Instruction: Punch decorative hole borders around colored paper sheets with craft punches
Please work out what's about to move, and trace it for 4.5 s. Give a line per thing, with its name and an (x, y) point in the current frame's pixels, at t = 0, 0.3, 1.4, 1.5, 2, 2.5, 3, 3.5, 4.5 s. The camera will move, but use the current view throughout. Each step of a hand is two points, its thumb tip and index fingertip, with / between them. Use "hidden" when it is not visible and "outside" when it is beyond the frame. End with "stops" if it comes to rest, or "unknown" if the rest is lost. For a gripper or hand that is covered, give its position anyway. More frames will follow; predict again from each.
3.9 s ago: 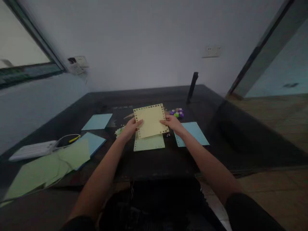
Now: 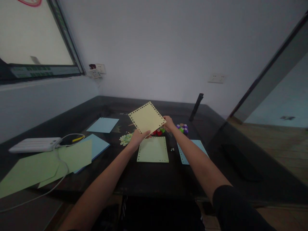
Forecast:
yellow paper sheet with punched border: (147, 119) (149, 120) (164, 126) (164, 127) (165, 128) stops
red craft punch: hidden (173, 130) (176, 142) stops
left hand: (151, 132)/(150, 130) (154, 133)/(153, 130) (166, 143)/(165, 141) (166, 143)/(166, 141) (167, 144)/(166, 145) (167, 145)/(167, 146) (167, 145)/(167, 147) (167, 145)/(166, 149) (167, 145)/(167, 150)

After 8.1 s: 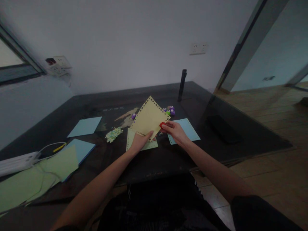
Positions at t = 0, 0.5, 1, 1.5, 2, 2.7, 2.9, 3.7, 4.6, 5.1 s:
yellow paper sheet with punched border: (150, 118) (149, 118) (149, 117) (149, 118) (150, 118) (151, 119) (150, 118) (150, 119) (146, 117) (142, 114)
left hand: (153, 131)/(154, 127) (152, 131)/(152, 125) (152, 131)/(153, 126) (152, 131)/(152, 125) (153, 132)/(153, 125) (154, 133)/(154, 128) (154, 132)/(155, 130) (154, 133)/(156, 133) (151, 130)/(153, 131) (147, 128)/(146, 122)
right hand: (162, 126)/(162, 126) (162, 126)/(162, 125) (162, 126)/(162, 125) (161, 127)/(162, 125) (162, 126)/(162, 126) (163, 125)/(162, 125) (162, 126)/(162, 125) (162, 126)/(162, 125) (160, 129)/(160, 124) (166, 120)/(160, 126)

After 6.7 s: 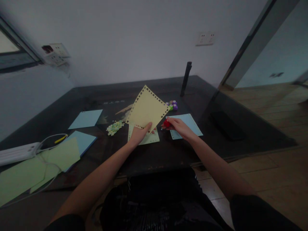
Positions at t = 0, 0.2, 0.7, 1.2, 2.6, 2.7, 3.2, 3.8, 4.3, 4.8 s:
yellow paper sheet with punched border: (147, 109) (147, 109) (146, 108) (147, 110) (157, 115) (158, 115) (167, 112) (188, 123) (186, 125) (186, 126)
red craft punch: (167, 124) (167, 124) (168, 119) (182, 106) stops
left hand: (151, 124)/(152, 125) (151, 123)/(152, 124) (150, 123)/(150, 122) (146, 120)/(146, 119) (150, 122)/(151, 122) (148, 120)/(149, 122) (152, 117)/(150, 114) (172, 126)/(172, 124) stops
right hand: (166, 117)/(164, 124) (166, 117)/(164, 124) (168, 117)/(165, 117) (181, 105)/(180, 104) (167, 113)/(169, 114) (169, 112)/(170, 114) (176, 110)/(178, 111) (194, 120)/(193, 115) (192, 123)/(192, 118) (193, 123)/(193, 117)

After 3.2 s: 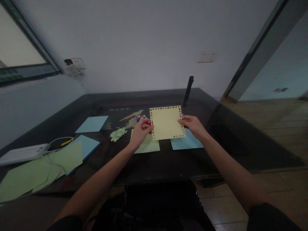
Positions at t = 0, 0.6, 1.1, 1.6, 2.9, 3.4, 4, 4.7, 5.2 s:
yellow paper sheet with punched border: (167, 123) (187, 134) (186, 136) (186, 137) stops
light green paper sheet with punched border: (147, 143) (147, 143) (147, 143) (147, 143) (147, 143) (142, 139) (145, 128) (145, 123) (173, 114)
left hand: (154, 126)/(152, 123) (173, 136)/(173, 134) (172, 139)/(173, 137) (173, 138)/(173, 135) (139, 137)/(137, 129) (138, 136)/(137, 128) (139, 130)/(139, 132) (138, 127)/(139, 130) (139, 125)/(141, 124)
right hand: (177, 121)/(179, 121) (195, 131)/(194, 126) (193, 134)/(193, 129) (194, 134)/(194, 128) (154, 133)/(153, 128) (154, 131)/(153, 126) (159, 120)/(163, 120) (158, 129)/(159, 129) (175, 125)/(175, 123)

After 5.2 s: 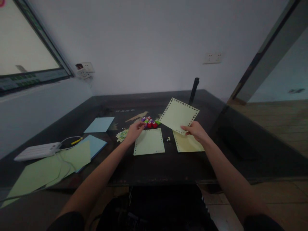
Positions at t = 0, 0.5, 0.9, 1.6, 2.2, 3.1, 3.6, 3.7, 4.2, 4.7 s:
lime green craft punch: (158, 122) (158, 122) (161, 119) (168, 131) stops
left hand: (144, 126)/(146, 125) (161, 123)/(156, 121) (162, 121)/(161, 117) (170, 130)/(170, 127) (173, 133)/(171, 129) (172, 131)/(171, 131) stops
right hand: (181, 127)/(180, 125) (181, 126)/(181, 124) (181, 123)/(182, 123) (178, 125)/(179, 124) (177, 125)/(179, 128) (174, 128)/(175, 129) stops

